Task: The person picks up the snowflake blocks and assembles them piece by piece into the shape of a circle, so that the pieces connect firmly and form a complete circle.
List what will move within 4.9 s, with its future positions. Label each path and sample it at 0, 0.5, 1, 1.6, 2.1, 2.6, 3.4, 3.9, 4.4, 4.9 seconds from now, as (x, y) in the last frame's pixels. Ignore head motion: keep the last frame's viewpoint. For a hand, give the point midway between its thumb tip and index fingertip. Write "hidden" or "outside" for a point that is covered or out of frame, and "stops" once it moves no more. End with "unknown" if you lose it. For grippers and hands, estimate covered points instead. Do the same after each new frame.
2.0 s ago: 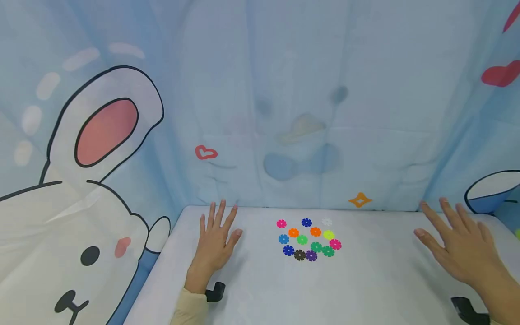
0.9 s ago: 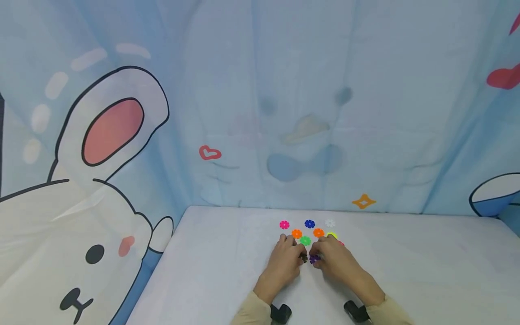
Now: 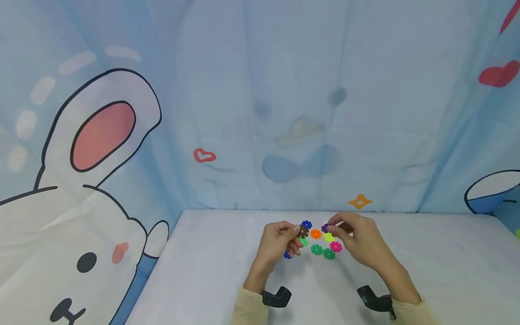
brown snowflake block: (303, 232) (311, 224) (316, 227) (319, 234) (320, 233) (318, 234) (306, 228) (308, 229) (307, 229) (312, 229)
purple snowflake block: (325, 228) (327, 220) (326, 224) (328, 231) (326, 229) (320, 228) (311, 218) (315, 220) (314, 220) (319, 220)
teal green snowflake block: (329, 254) (329, 254) (329, 254) (329, 254) (329, 254) (329, 254) (329, 253) (328, 252) (327, 229) (331, 215)
left hand: (316, 231) (321, 223) (327, 225) (330, 231) (329, 230) (329, 230) (317, 218) (321, 220) stops
right hand: (339, 228) (344, 218) (343, 222) (342, 227) (344, 226) (339, 225) (341, 253) (340, 252) (340, 228) (348, 213)

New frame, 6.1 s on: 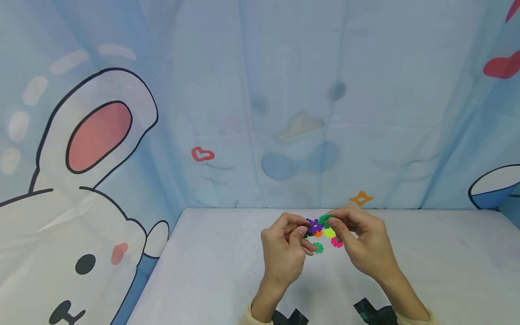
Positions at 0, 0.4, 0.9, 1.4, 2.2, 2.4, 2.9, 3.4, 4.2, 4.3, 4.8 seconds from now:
brown snowflake block: hidden hidden hidden (305, 243) (306, 245) (306, 244) (315, 250) (316, 254) (309, 256) (311, 256) (308, 246)
purple snowflake block: (314, 227) (314, 229) (313, 232) (308, 233) (308, 234) (309, 234) (315, 236) (316, 241) (311, 243) (313, 243) (304, 237)
teal green snowflake block: (325, 220) (324, 221) (318, 223) (311, 221) (310, 223) (310, 222) (316, 224) (319, 228) (317, 232) (318, 231) (300, 225)
teal green snowflake block: (318, 247) (318, 247) (318, 247) (318, 247) (322, 240) (328, 220) (328, 215) (326, 220) (320, 224) (321, 222) (302, 213)
left hand: (321, 222) (320, 223) (326, 223) (322, 224) (322, 223) (322, 222) (327, 224) (329, 228) (328, 228) (329, 227) (313, 219)
right hand: (340, 220) (338, 221) (335, 219) (337, 224) (336, 233) (343, 217) (344, 213) (342, 217) (338, 221) (338, 220) (333, 213)

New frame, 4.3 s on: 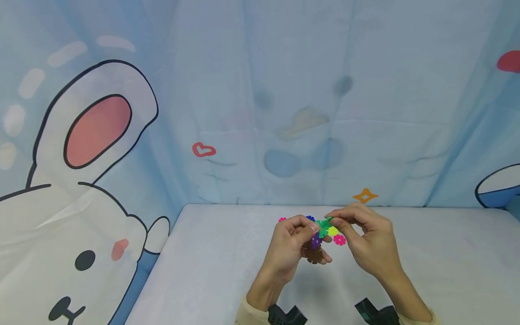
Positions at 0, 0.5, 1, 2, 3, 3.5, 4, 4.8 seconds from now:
brown snowflake block: (314, 255) (311, 245) (311, 241) (319, 242) (327, 258) (331, 259) (333, 262) (336, 252)
purple snowflake block: (316, 242) (307, 236) (305, 233) (314, 233) (323, 248) (327, 249) (329, 253) (325, 244)
teal green snowflake block: (321, 229) (303, 223) (299, 220) (306, 223) (321, 235) (326, 237) (328, 241) (317, 234)
teal green snowflake block: (326, 222) (306, 212) (299, 209) (307, 212) (326, 224) (331, 228) (331, 229) (316, 223)
dark blue snowflake block: hidden (292, 250) (303, 240) (330, 217) (332, 214) (335, 216) (336, 220) (314, 211)
left hand: (332, 226) (316, 218) (310, 216) (317, 218) (333, 230) (338, 233) (339, 235) (329, 223)
right hand: (342, 218) (336, 211) (302, 257) (342, 215) (344, 209) (347, 212) (347, 216) (350, 205)

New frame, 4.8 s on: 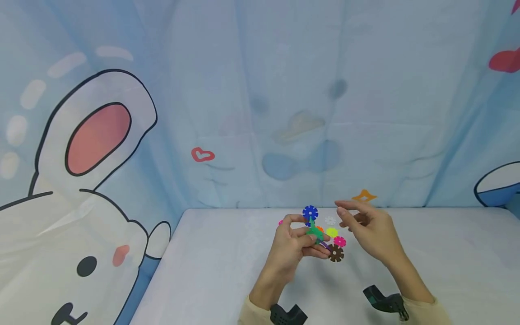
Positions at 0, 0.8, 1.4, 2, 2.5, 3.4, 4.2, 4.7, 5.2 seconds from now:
brown snowflake block: (335, 254) (336, 249) (350, 264) (354, 280) (345, 286) (337, 263) (342, 267) (346, 276) (344, 277)
purple snowflake block: (324, 246) (325, 244) (338, 258) (342, 270) (334, 275) (326, 255) (330, 259) (336, 267) (334, 269)
teal green snowflake block: (315, 236) (313, 239) (325, 251) (328, 259) (322, 263) (314, 247) (318, 251) (324, 258) (324, 259)
teal green snowflake block: (313, 225) (309, 229) (320, 238) (325, 245) (320, 250) (309, 235) (314, 239) (320, 247) (321, 248)
dark blue snowflake block: (310, 213) (303, 218) (317, 228) (323, 234) (321, 237) (307, 223) (311, 227) (319, 233) (321, 235)
pink snowflake block: (340, 241) (336, 225) (333, 213) (332, 223) (325, 229) (311, 213) (314, 216) (323, 222) (326, 225)
yellow snowflake block: (331, 232) (331, 232) (331, 232) (331, 232) (331, 232) (331, 232) (339, 244) (336, 208) (331, 213)
left hand: (327, 225) (322, 217) (329, 227) (336, 232) (334, 235) (320, 224) (324, 225) (332, 230) (332, 231)
right hand: (348, 207) (351, 245) (347, 211) (347, 220) (341, 224) (341, 228) (350, 245) (352, 207) (349, 211)

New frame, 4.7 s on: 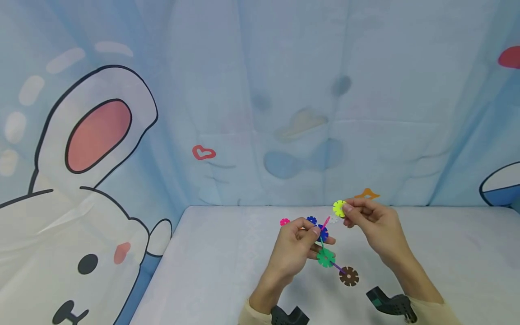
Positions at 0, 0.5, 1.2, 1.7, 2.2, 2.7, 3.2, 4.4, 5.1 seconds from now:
brown snowflake block: (349, 276) (346, 277) (363, 280) (360, 261) (350, 262) (334, 271) (331, 268) (319, 273) (321, 274)
purple snowflake block: (338, 267) (337, 269) (350, 272) (347, 258) (338, 260) (324, 268) (322, 265) (312, 270) (314, 270)
teal green snowflake block: (326, 258) (326, 259) (336, 264) (333, 257) (324, 257) (311, 262) (311, 260) (302, 263) (303, 263)
teal green snowflake block: (323, 246) (324, 247) (331, 252) (322, 248) (315, 248) (306, 252) (307, 252) (301, 254) (301, 254)
dark blue snowflake block: (321, 233) (324, 235) (326, 240) (313, 239) (308, 239) (301, 241) stops
pink snowflake block: (326, 222) (328, 225) (329, 229) (312, 227) (308, 229) (304, 232) stops
yellow snowflake block: (340, 209) (335, 213) (331, 217) (309, 216) (308, 216) (306, 220) (310, 226) stops
orange snowflake block: (321, 232) (321, 232) (321, 232) (321, 232) (321, 232) (323, 245) (332, 237) (330, 219) (325, 223)
left hand: (334, 230) (335, 231) (338, 232) (326, 225) (325, 218) (320, 223) (324, 229) (325, 229) (323, 226)
right hand: (354, 206) (352, 211) (350, 212) (352, 208) (328, 234) (332, 245) (344, 236) (344, 213) (341, 223)

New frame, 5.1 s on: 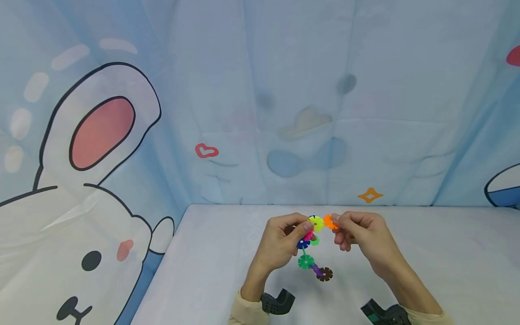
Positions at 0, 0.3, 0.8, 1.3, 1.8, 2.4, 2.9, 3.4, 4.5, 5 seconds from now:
brown snowflake block: (324, 274) (328, 282) (334, 282) (336, 276) (329, 273) (339, 272) (335, 270) (333, 270) (343, 279) (339, 282)
purple snowflake block: (317, 269) (319, 275) (324, 275) (326, 271) (323, 271) (327, 268) (324, 267) (322, 266) (330, 273) (328, 278)
teal green snowflake block: (306, 262) (307, 265) (312, 267) (315, 264) (312, 264) (314, 262) (311, 260) (309, 260) (317, 268) (314, 271)
pink snowflake block: (309, 235) (307, 235) (311, 236) (313, 236) (313, 238) (301, 229) (299, 227) (298, 227) (304, 235) (304, 239)
yellow snowflake block: (316, 223) (315, 224) (319, 225) (321, 224) (321, 226) (305, 217) (303, 215) (302, 216) (309, 222) (311, 225)
orange snowflake block: (331, 221) (330, 222) (332, 224) (333, 223) (330, 227) (317, 213) (315, 211) (313, 212) (321, 217) (320, 222)
light green snowflake block: (314, 240) (314, 240) (314, 240) (314, 240) (314, 240) (314, 240) (314, 240) (325, 253) (336, 213) (335, 218)
left hand: (326, 225) (326, 226) (329, 226) (331, 224) (332, 226) (318, 219) (313, 218) (314, 216) (324, 222) (325, 225)
right hand: (344, 223) (344, 224) (345, 225) (344, 224) (342, 227) (348, 214) (322, 250) (332, 253) (348, 212) (348, 218)

